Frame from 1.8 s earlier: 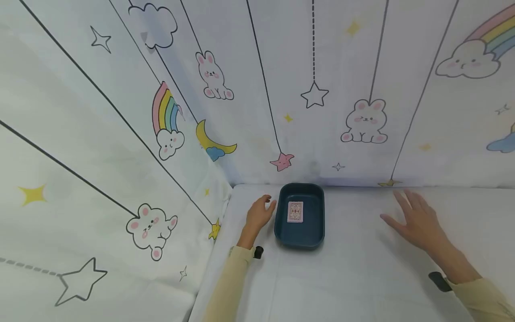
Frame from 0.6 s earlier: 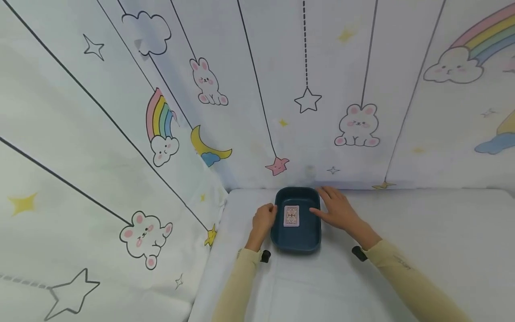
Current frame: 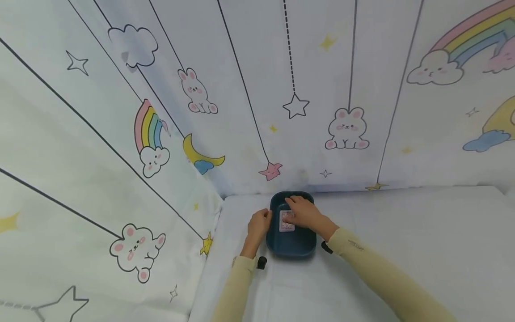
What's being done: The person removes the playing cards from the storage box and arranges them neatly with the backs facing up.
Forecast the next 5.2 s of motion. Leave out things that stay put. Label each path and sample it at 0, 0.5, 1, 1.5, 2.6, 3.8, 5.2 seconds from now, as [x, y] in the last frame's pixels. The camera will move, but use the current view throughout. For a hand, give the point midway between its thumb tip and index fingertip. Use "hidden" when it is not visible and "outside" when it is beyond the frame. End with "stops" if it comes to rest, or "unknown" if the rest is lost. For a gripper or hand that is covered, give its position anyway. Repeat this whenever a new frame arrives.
pink-backed playing card: [286, 221] [286, 221] [287, 220] [286, 219] [286, 218] [333, 226] [335, 233]
right hand: [287, 211] [285, 217] [287, 219] [286, 217] [288, 210] [335, 217] [336, 225]

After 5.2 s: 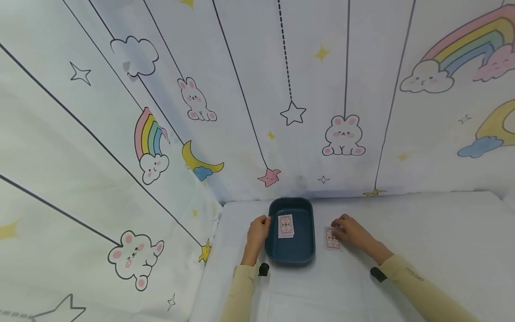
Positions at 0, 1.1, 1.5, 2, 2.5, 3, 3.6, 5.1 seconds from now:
pink-backed playing card: [286, 225] [286, 225] [286, 225] [286, 225] [285, 224] [284, 223] [282, 218] [331, 221]
right hand: [334, 230] [288, 218] [283, 220] [285, 221] unknown

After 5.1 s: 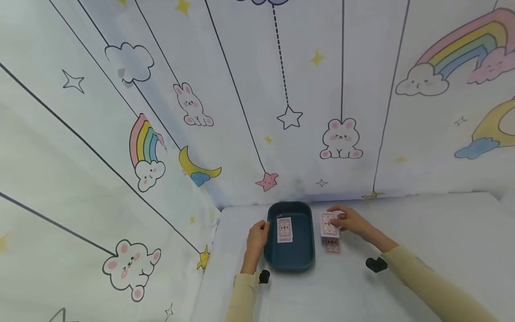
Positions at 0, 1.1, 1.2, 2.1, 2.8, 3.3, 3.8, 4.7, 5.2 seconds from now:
pink-backed playing card: [330, 224] [350, 239] stops
right hand: [330, 217] [352, 234] [352, 234] [349, 230] [324, 219] [305, 222] [290, 223] [286, 227] [286, 224]

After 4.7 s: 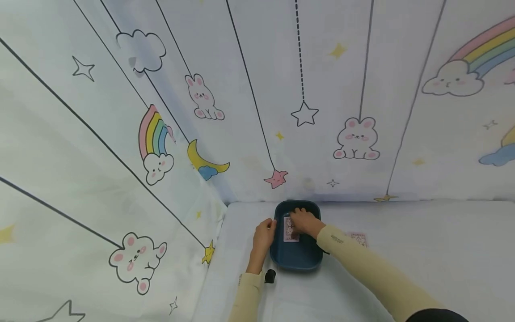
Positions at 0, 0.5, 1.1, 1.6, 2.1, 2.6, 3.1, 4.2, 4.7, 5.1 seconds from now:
pink-backed playing card: [291, 229] [291, 229] [290, 228] [291, 224] [306, 225] [326, 230] [344, 232] [383, 246] stops
right hand: [293, 227] [294, 224] [292, 221] [294, 216] [308, 217] [329, 221] [349, 224] [386, 238] stops

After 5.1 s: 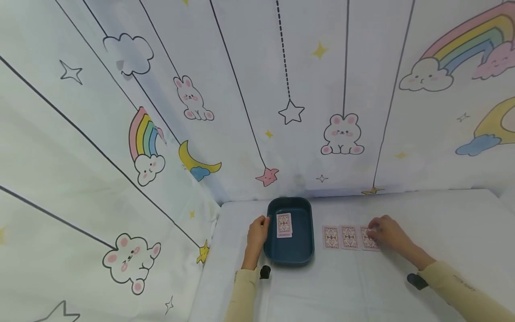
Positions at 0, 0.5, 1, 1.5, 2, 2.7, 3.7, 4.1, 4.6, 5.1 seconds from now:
pink-backed playing card: [284, 224] [284, 224] [284, 224] [284, 224] [284, 224] [284, 224] [285, 218] [286, 218] [292, 219] [301, 220]
right hand: [372, 232] [351, 221] [321, 215] [300, 214] [285, 215] [285, 217] [290, 208] [290, 211] [293, 212] [304, 213]

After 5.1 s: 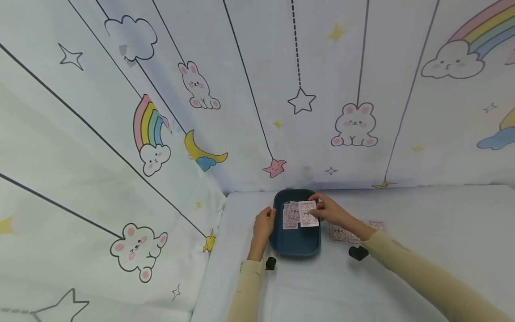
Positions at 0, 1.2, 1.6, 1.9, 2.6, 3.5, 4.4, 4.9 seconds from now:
pink-backed playing card: [308, 214] [342, 220] [351, 222] [360, 223] [382, 226] [403, 234] stops
right hand: [312, 206] [345, 212] [354, 214] [362, 214] [385, 218] [405, 227] [405, 224] [379, 211]

